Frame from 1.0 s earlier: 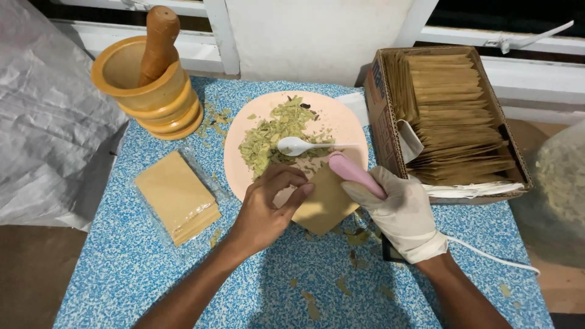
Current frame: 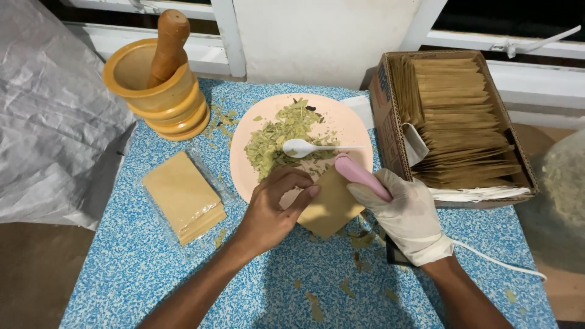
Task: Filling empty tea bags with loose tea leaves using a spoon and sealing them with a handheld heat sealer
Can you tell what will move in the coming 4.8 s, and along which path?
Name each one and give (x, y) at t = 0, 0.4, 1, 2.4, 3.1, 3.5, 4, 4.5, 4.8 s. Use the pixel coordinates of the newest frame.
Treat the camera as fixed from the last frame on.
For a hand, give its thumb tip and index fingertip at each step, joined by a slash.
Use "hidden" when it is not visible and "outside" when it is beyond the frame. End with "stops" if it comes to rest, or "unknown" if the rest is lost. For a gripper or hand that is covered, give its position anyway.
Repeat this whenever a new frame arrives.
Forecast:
pink handheld heat sealer: (362, 176) (363, 175) (359, 179) (363, 177) (356, 183) (349, 188) (358, 182) (365, 177) (364, 177)
brown paper tea bag: (329, 204) (329, 203) (327, 205) (331, 202) (327, 207) (321, 213) (328, 208) (332, 202) (331, 201)
right hand: (354, 187)/(371, 193) (355, 188)/(372, 192) (351, 192)/(369, 198) (358, 188)/(377, 195) (345, 195)/(364, 204) (338, 203)/(355, 210) (347, 192)/(365, 201) (356, 186)/(373, 192) (355, 189)/(370, 194)

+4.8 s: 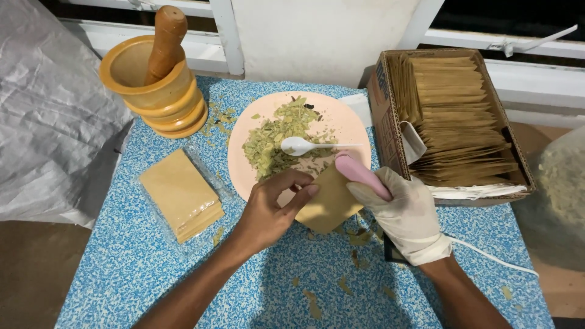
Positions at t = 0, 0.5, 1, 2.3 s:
pink handheld heat sealer: (362, 175) (347, 185) (348, 186) (464, 242)
brown paper tea bag: (329, 200) (321, 211) (322, 212) (324, 196)
right hand: (353, 187)/(369, 193) (336, 197)/(355, 206) (339, 202)/(356, 212) (452, 268)/(454, 221)

